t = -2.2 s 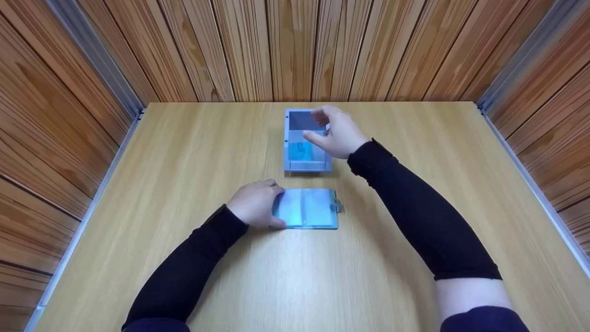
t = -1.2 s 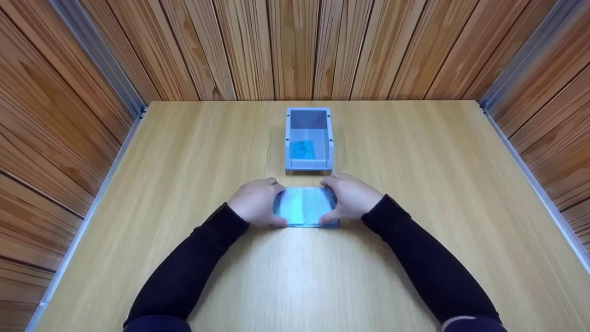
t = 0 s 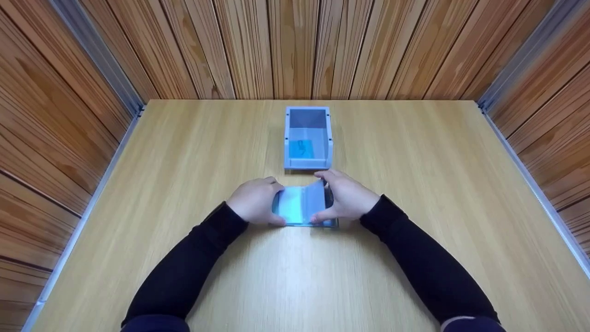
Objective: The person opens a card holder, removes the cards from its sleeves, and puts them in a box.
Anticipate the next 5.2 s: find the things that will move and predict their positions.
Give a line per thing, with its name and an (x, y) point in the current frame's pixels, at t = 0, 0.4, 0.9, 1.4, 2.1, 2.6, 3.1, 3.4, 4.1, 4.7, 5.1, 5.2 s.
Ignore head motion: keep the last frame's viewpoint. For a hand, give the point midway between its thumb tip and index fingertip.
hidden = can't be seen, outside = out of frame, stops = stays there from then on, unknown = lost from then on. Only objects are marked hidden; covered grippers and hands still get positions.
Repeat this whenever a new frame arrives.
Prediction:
teal card with black stripe: hidden hidden (293, 205) (295, 206) (296, 204) (297, 205) (297, 205) (297, 205) (302, 204) (323, 194) (331, 180) (333, 172)
right hand: (318, 198) (305, 203) (300, 225) (301, 214) (312, 193) (306, 196) (303, 200) (305, 200) (311, 197) (331, 187) (338, 172) (340, 165)

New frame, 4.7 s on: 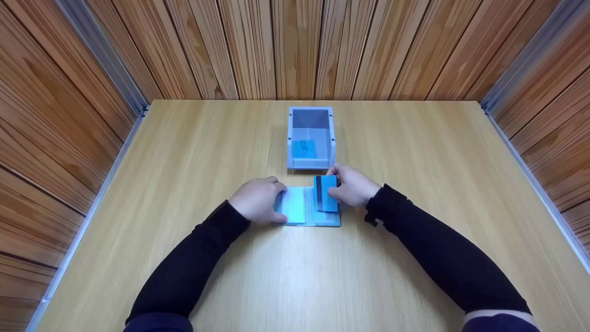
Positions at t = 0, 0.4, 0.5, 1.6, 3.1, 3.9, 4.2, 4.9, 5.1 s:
teal card with black stripe: (325, 194) (333, 180) (335, 172) (306, 131) (305, 149) stops
right hand: (334, 187) (341, 172) (342, 165) (312, 124) (310, 129) (325, 196) (326, 204) stops

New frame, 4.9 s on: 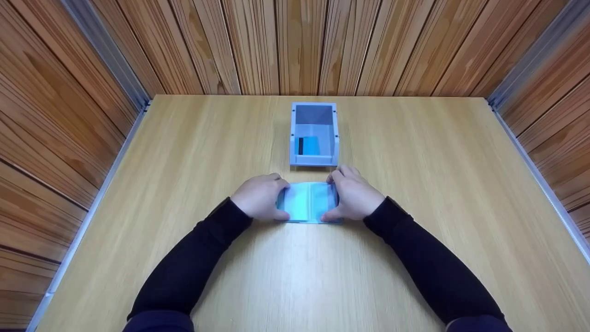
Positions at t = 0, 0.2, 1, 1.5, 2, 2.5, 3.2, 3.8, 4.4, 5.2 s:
teal card with chip: (322, 200) (322, 200) (296, 199) (299, 201) (300, 201) (301, 201) (300, 201) (301, 201) (301, 201) (326, 186)
right hand: (329, 203) (329, 202) (305, 204) (303, 224) (303, 224) (310, 203) (314, 190) (312, 195) (312, 193) (332, 177)

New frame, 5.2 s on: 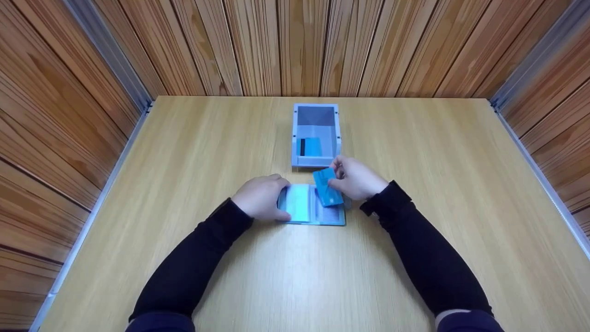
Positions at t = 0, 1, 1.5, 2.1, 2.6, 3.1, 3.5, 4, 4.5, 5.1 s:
teal card with chip: (328, 187) (322, 127) (316, 126) (308, 141) (309, 147) stops
right hand: (334, 178) (331, 121) (324, 124) (316, 135) (308, 139) (312, 147) (318, 170) (321, 190) (322, 200) (323, 199)

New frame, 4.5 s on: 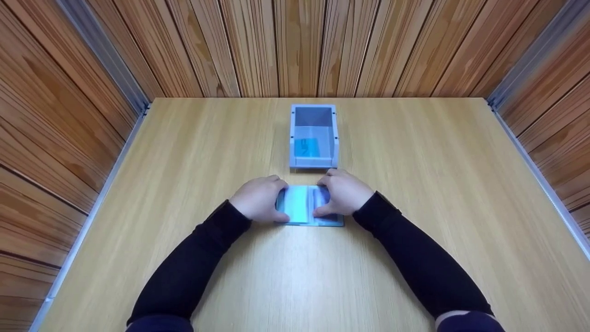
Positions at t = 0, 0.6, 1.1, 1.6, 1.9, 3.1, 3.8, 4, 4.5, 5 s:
dark blue card: (324, 203) (324, 202) (324, 202) (323, 200) (316, 201) (297, 205) stops
right hand: (320, 201) (321, 200) (323, 199) (319, 189) (313, 186) (302, 217) (309, 201) (310, 200) (310, 196) (313, 196)

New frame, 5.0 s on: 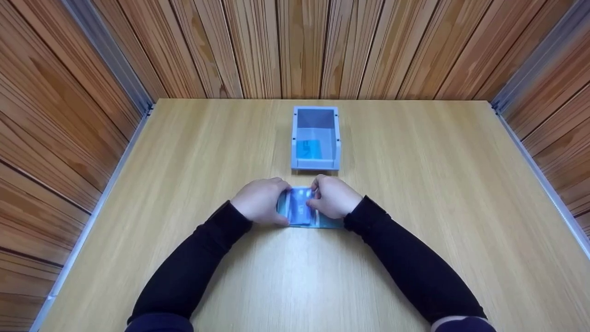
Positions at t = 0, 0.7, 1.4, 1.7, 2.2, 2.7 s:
dark blue card: (301, 206) (323, 187) (337, 163) (337, 150) (321, 126) (315, 134)
right hand: (315, 198) (334, 180) (350, 157) (351, 144) (333, 118) (326, 125)

